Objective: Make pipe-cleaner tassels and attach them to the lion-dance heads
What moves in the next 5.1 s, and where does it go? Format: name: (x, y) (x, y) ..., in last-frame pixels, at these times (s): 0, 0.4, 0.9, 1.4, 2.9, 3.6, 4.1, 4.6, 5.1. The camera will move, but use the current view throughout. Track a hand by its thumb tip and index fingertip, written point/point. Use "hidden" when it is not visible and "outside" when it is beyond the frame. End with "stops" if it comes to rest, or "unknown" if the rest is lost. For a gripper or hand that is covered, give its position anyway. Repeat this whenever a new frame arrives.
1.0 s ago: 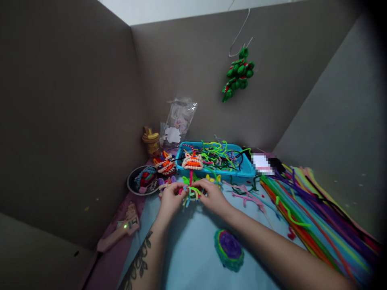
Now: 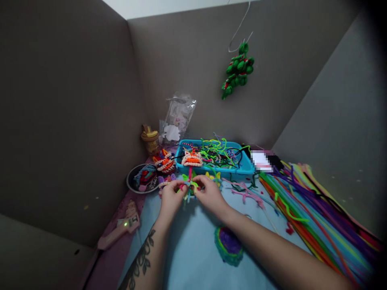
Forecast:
right hand: (197, 189)/(193, 184) (191, 186)/(193, 188) (188, 190)/(186, 190) (185, 203)/(185, 197) (198, 185)/(197, 178) (192, 181)/(188, 183) (191, 182)/(187, 176) (187, 197)/(192, 199) (185, 199)/(188, 201)

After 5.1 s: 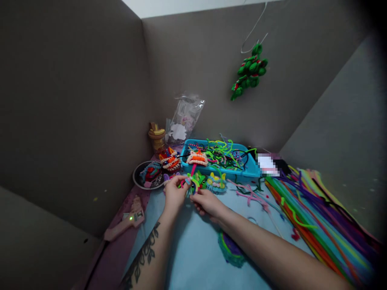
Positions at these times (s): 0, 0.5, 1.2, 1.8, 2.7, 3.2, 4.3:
right hand: (190, 197)/(193, 200) (200, 190)/(204, 191) (199, 185)/(204, 178) (204, 184)/(204, 189) (196, 193)/(200, 193) (190, 198)/(197, 199) (198, 184)/(194, 186)

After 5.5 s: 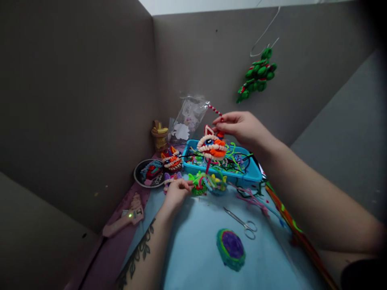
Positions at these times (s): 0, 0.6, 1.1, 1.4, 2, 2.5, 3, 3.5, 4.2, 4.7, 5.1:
orange and cream lion-dance head with multicolored tassel: (212, 147) (223, 143) (228, 141) (231, 142) (240, 145) (237, 146) (249, 132) (240, 133) (239, 131) (232, 140) (225, 172)
left hand: (193, 192)/(187, 190) (215, 180)/(201, 171) (221, 171)/(202, 164) (227, 167)/(206, 164) (224, 175)/(204, 166) (223, 181)/(205, 169) (206, 177)/(195, 175) (201, 176)/(192, 175) (199, 177)/(193, 175) (200, 171)/(196, 166) (224, 156)/(216, 140)
right hand: (214, 127)/(214, 124) (233, 118)/(230, 116) (243, 114)/(242, 113) (247, 114)/(247, 113) (248, 120)/(245, 120) (242, 121)/(242, 122) (249, 107)/(248, 112) (248, 102)/(249, 106) (243, 103)/(246, 106) (238, 103)/(240, 112) (221, 131)/(227, 139)

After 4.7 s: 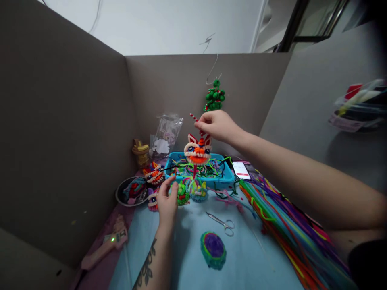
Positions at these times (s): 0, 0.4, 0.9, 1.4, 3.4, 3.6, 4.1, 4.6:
orange and cream lion-dance head with multicolored tassel: (197, 152) (190, 179) (178, 169) (178, 167) (191, 170) (190, 171) (195, 172) (193, 176)
left hand: (177, 182)/(175, 178) (187, 166)/(183, 155) (167, 149)/(168, 153) (167, 154)/(174, 153) unknown
right hand: (196, 125)/(199, 130) (182, 148)/(188, 153) (205, 154)/(199, 154) (187, 184)/(188, 184) (194, 181)/(196, 177) (195, 179)/(200, 175) (200, 174)/(197, 176) (193, 183)/(191, 176)

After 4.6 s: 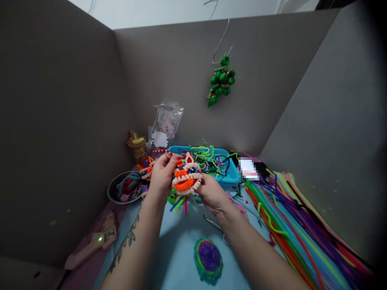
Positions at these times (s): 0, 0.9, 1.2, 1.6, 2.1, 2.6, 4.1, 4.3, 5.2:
left hand: (180, 155)/(179, 158) (180, 159)/(176, 165) (182, 159)/(177, 167) (177, 156)/(175, 161) (178, 157)/(179, 161) (179, 157)/(179, 161) (179, 159)/(174, 164) stops
right hand: (185, 187)/(184, 178) (180, 190)/(180, 189) (181, 188)/(181, 189) (187, 182)/(183, 188) (184, 187)/(182, 183) (180, 187)/(176, 187) (176, 193)/(176, 184) (180, 190)/(175, 186) (182, 191)/(180, 185)

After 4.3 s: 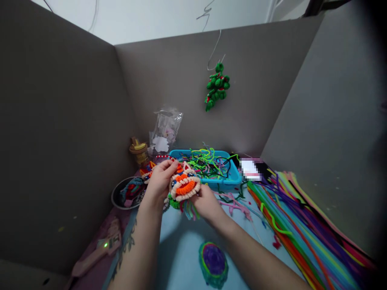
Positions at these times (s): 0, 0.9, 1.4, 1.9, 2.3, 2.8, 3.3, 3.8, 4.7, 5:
orange and cream lion-dance head with multicolored tassel: (184, 184) (185, 186) (186, 191) (185, 184) (189, 184) (187, 181) (183, 177) (185, 187) (181, 196) (184, 187)
right hand: (182, 193)/(178, 189) (184, 194)/(182, 189) (187, 192)/(186, 189) (181, 192)/(183, 188) (189, 189)/(186, 182) (186, 188)/(184, 184) (189, 184)/(186, 181) (182, 197)/(180, 184) (183, 201)/(179, 202) (188, 192)/(183, 192)

